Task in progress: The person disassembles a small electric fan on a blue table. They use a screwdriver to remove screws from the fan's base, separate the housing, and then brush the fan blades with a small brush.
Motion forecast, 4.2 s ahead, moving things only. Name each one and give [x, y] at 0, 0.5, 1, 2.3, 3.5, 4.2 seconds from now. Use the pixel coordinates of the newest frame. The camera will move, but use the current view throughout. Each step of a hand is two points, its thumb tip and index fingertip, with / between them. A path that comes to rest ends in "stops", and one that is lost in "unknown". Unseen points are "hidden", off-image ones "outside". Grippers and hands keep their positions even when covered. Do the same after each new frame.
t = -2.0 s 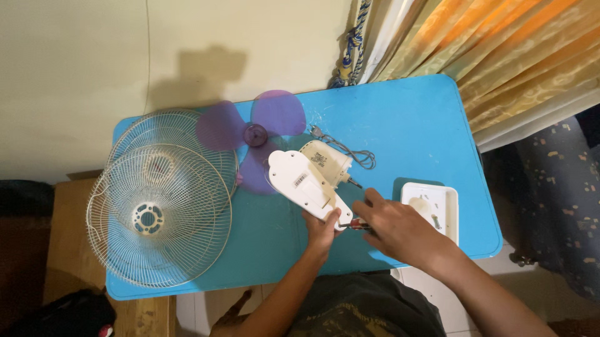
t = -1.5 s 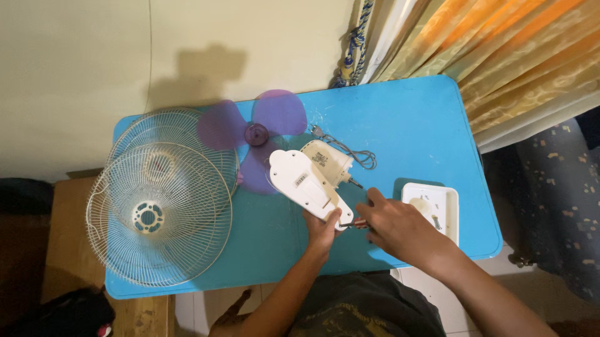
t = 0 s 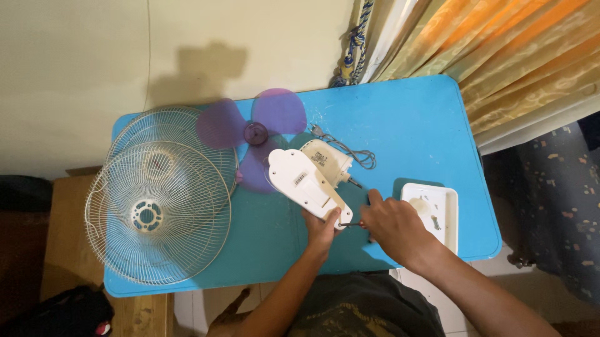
screwdriver with red, white and black handle: [358, 224] [365, 220] [373, 216] [388, 209] [422, 193] [312, 160]
white fan base cover plate: [307, 186] [305, 186] [305, 185] [307, 185] [308, 189] [310, 204]
cream fan base housing: [316, 201] [314, 201] [314, 200] [316, 200] [316, 205] [310, 216]
left hand: [338, 209]/[313, 201] [337, 208]/[310, 200] [336, 204]/[315, 202] [339, 207]/[310, 200] [338, 217]/[311, 201] [332, 234]/[310, 211]
right hand: [369, 228]/[378, 222] [385, 221]/[386, 220] [369, 229]/[369, 219] [373, 212]/[373, 210] [401, 198]/[402, 189] [300, 171]/[305, 157]

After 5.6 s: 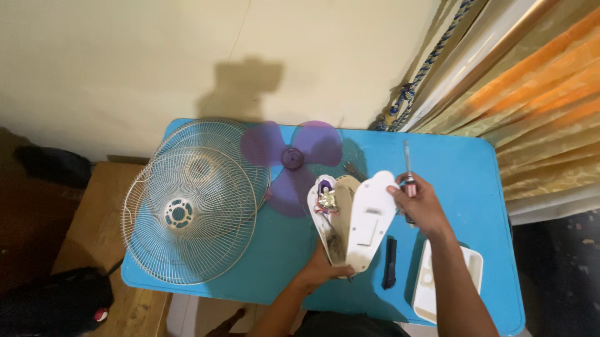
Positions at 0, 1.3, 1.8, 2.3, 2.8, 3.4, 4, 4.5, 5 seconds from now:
screwdriver with red, white and black handle: [410, 183] [466, 204] [479, 207] [476, 206] [467, 203] [447, 196] [401, 187] [318, 206] [302, 214]
white fan base cover plate: [370, 220] [415, 228] [426, 229] [423, 227] [416, 221] [398, 218] [358, 213] [294, 240] [276, 254]
cream fan base housing: [330, 223] [332, 225] [349, 218] [341, 219] [333, 224] [328, 241] [318, 248] [320, 254] [310, 246]
left hand: [355, 270]/[336, 226] [344, 262]/[338, 243] [359, 254]/[353, 235] [352, 252]/[348, 238] [339, 246]/[342, 242] [323, 253]/[323, 251] [288, 242]/[295, 233] [275, 272]/[275, 262] [259, 280]/[259, 271]
right hand: [388, 189]/[393, 187] [446, 202]/[450, 200] [458, 204]/[463, 201] [456, 203]/[459, 200] [447, 198]/[451, 195] [428, 193]/[431, 189] [382, 187]/[386, 185] [305, 210]/[310, 209] [291, 212]/[296, 207]

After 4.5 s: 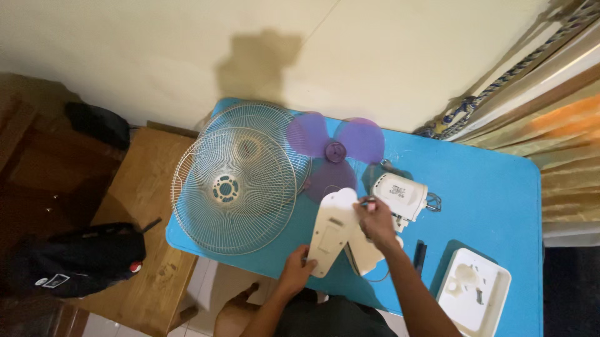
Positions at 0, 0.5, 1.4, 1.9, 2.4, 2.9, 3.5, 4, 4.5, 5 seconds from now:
screwdriver with red, white and black handle: [367, 204] [349, 208] [365, 238] [414, 243] [432, 243] [435, 246] [454, 259] [459, 258] [449, 229] [444, 237]
white fan base cover plate: [333, 231] [308, 240] [301, 230] stops
cream fan base housing: [364, 251] [353, 241] [352, 235] [354, 242] [368, 253] [375, 261] [392, 263] stops
white fan motor housing: [400, 196] [400, 196] [400, 196] [400, 196] [400, 196] [400, 196] [400, 196] [410, 195] [410, 196] [417, 206]
left hand: [315, 260]/[315, 250] [293, 264]/[293, 255] [297, 253]/[284, 245] [342, 230]/[327, 230] [356, 242]/[350, 239] [354, 264]/[355, 268] [382, 216]/[369, 198] [420, 201]/[385, 176] [414, 195]/[385, 183] [423, 213]/[400, 193]
right hand: [355, 206]/[358, 205] [338, 205]/[343, 201] [344, 237]/[363, 232] [393, 238]/[409, 237] [414, 240]/[425, 239] [417, 240]/[426, 242] [439, 252]/[441, 250] [442, 254]/[445, 256] [430, 223]/[433, 226] [427, 230]/[432, 238]

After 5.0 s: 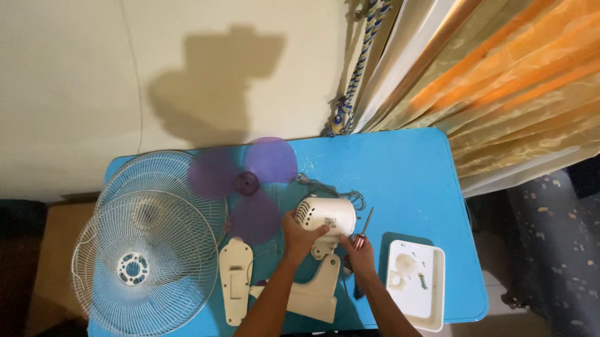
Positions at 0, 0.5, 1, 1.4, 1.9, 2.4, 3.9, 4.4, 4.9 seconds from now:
screwdriver with red, white and black handle: [360, 239] [365, 242] [364, 244] [366, 247] [365, 256] [365, 260] [351, 242] [353, 235] [359, 232]
cream fan base housing: [311, 295] [311, 295] [311, 295] [311, 295] [311, 295] [311, 295] [311, 295] [311, 295] [310, 279]
white fan motor housing: [326, 217] [311, 220] [306, 222] [313, 229] [314, 241] [317, 244] [324, 234] [320, 229] [331, 216]
left hand: [327, 227]/[306, 211] [302, 225]/[285, 219] [283, 222]/[294, 218] [283, 225]/[300, 217] [283, 230]/[304, 221] [296, 242]/[299, 227] [301, 231]/[314, 231] [309, 235]/[298, 224] [308, 283]/[308, 253]
right hand: [342, 238]/[350, 242] [348, 240]/[355, 241] [343, 244]/[354, 241] [342, 251]/[356, 245] [337, 263]/[354, 255] [340, 264]/[355, 259] [330, 246]/[342, 240] [340, 237]/[344, 229] [353, 229]/[353, 223]

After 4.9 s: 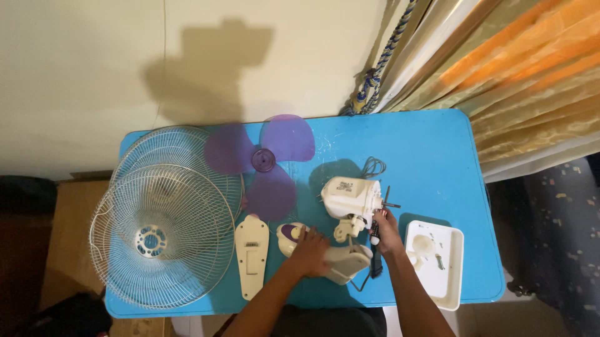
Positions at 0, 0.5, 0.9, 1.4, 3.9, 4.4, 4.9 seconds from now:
screwdriver with red, white and black handle: [381, 215] [378, 208] [377, 204] [384, 200] [403, 242] stops
white fan motor housing: [352, 198] [353, 189] stops
left hand: [329, 265]/[329, 235] [312, 290]/[324, 254] [310, 292]/[320, 259] [320, 293]/[328, 248] unknown
right hand: [374, 212]/[374, 206] [374, 201]/[372, 195] [370, 202]/[370, 194] [373, 197]/[376, 193] [397, 260]/[397, 242] [396, 268]/[398, 245] [387, 271]/[388, 246]

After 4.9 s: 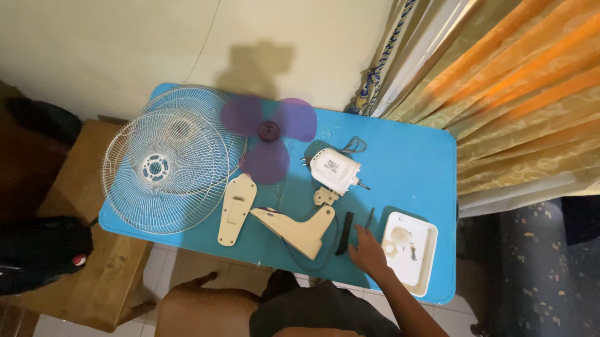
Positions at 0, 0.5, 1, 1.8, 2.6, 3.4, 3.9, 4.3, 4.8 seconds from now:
screwdriver with red, white and black handle: [368, 225] [356, 232] stops
cream fan base housing: [300, 231] [300, 231] [300, 231] [301, 236] [308, 248] [307, 244] [308, 246] [304, 244] [299, 244]
white fan motor housing: [335, 171] [335, 171] [331, 168] [333, 162] [326, 165] [325, 158] [330, 156] [327, 157] [325, 162]
left hand: outside [265, 314]/[273, 310] [201, 287]/[209, 284] [229, 227]/[238, 209] [256, 224]/[271, 208] [251, 225]/[265, 216] [253, 224]/[268, 216] [252, 223]/[269, 214] [255, 216]/[268, 210]
right hand: [351, 246]/[357, 225] [328, 214]/[344, 203] [314, 188]/[327, 191] [323, 181]/[326, 188] [310, 184]/[340, 154] [313, 177]/[324, 139] [325, 180]/[336, 137] [325, 183]/[333, 140] [320, 186]/[330, 146]

